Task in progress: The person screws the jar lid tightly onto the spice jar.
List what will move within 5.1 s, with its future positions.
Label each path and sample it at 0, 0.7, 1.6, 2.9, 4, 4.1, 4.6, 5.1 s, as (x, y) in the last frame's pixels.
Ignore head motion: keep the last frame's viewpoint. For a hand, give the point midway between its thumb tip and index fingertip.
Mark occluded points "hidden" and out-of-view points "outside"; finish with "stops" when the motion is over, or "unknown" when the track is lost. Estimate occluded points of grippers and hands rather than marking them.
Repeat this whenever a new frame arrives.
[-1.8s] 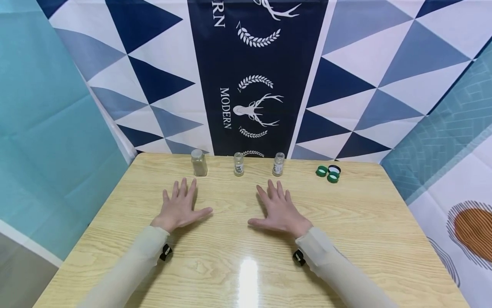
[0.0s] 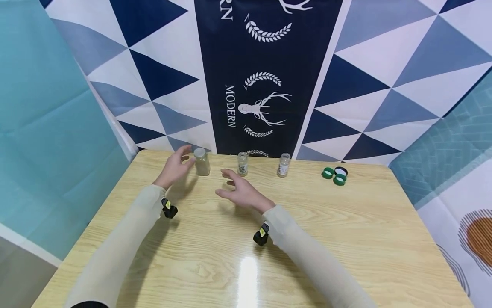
glass spice jar with grey shaker top: (201, 162) (203, 162) (208, 173) (216, 193) (224, 196) (225, 197) (236, 199) (243, 200)
left hand: (200, 151) (205, 156) (212, 167) (220, 188) (228, 191) (229, 191) (240, 194) (248, 195)
right hand: (226, 180) (231, 183) (232, 184) (229, 195) (238, 198) (239, 198) (248, 202) (255, 203)

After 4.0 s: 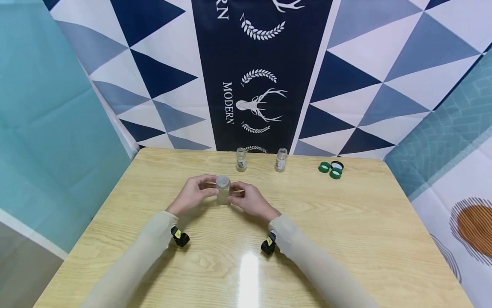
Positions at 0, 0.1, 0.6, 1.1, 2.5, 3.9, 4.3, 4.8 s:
glass spice jar with grey shaker top: (223, 190) (225, 191) (234, 193) (242, 194) (257, 199) (262, 205) stops
left hand: (227, 186) (228, 186) (238, 188) (246, 189) (261, 196) (266, 201) stops
right hand: (236, 193) (238, 193) (247, 196) (253, 197) (268, 203) (275, 209) stops

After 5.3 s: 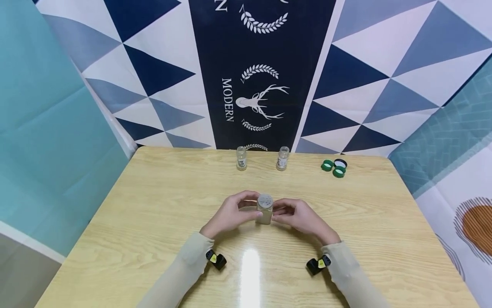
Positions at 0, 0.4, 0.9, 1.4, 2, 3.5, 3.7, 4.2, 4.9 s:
black jar lid with white liner: (341, 163) (341, 163) (341, 163) (341, 163) (341, 163) (335, 167) stops
right hand: (279, 213) (297, 201) (323, 181) (348, 160) (361, 151) (340, 163) (337, 167) stops

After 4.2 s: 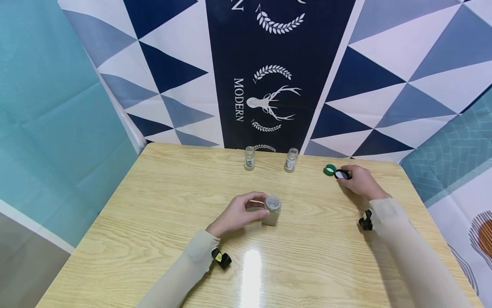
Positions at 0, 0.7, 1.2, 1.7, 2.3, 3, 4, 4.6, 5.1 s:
black jar lid with white liner: (342, 175) (343, 174) (347, 176) (341, 179) (329, 187) (312, 189) (310, 187) (306, 190) (296, 197)
right hand: (347, 174) (348, 173) (353, 174) (347, 178) (335, 186) (319, 188) (317, 187) (313, 190) (303, 198)

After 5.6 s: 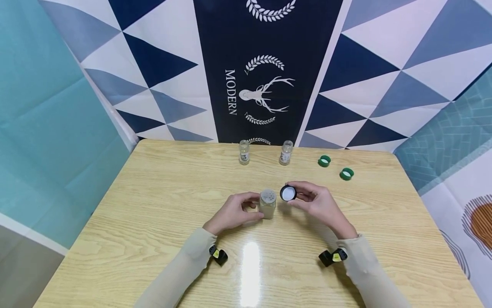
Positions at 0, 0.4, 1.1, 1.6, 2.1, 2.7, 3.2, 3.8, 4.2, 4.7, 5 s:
black jar lid with white liner: (288, 193) (287, 194) (286, 195) (285, 196) (283, 196) (282, 196) stops
right hand: (295, 193) (293, 194) (293, 195) (291, 196) (290, 197) (289, 199) stops

